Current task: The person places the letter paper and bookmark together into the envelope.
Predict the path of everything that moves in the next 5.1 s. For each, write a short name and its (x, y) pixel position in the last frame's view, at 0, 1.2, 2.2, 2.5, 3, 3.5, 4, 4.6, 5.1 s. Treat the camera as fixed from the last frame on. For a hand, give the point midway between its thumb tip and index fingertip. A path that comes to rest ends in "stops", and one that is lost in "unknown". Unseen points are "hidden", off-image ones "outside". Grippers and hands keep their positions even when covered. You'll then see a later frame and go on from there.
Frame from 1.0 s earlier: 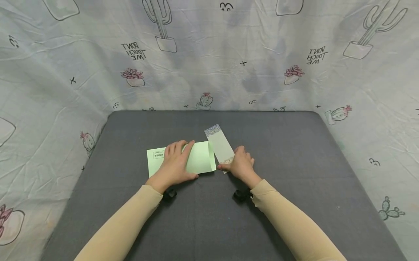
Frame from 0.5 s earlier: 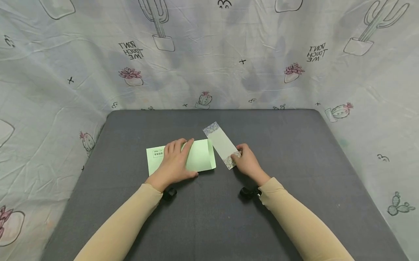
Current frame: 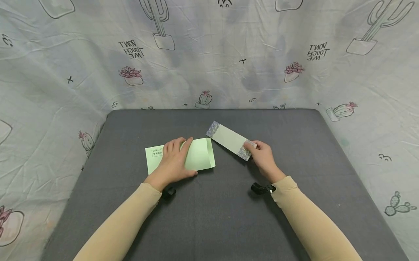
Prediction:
white bookmark with patterned ends: (230, 141) (242, 145) (233, 151) (231, 153) (228, 155) (227, 152) (225, 153) (222, 154) (220, 153)
right hand: (244, 145) (261, 137) (249, 141) (244, 144) (241, 147) (240, 146) (234, 149) (229, 151) (223, 151)

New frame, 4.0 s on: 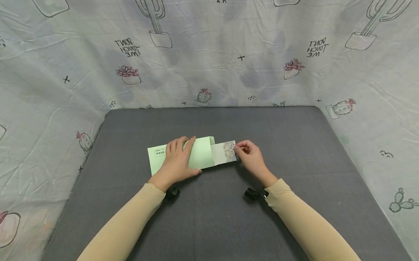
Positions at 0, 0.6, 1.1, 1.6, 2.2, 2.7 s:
right hand: (234, 148) (228, 150) (222, 150) (217, 150) (217, 155) (219, 151)

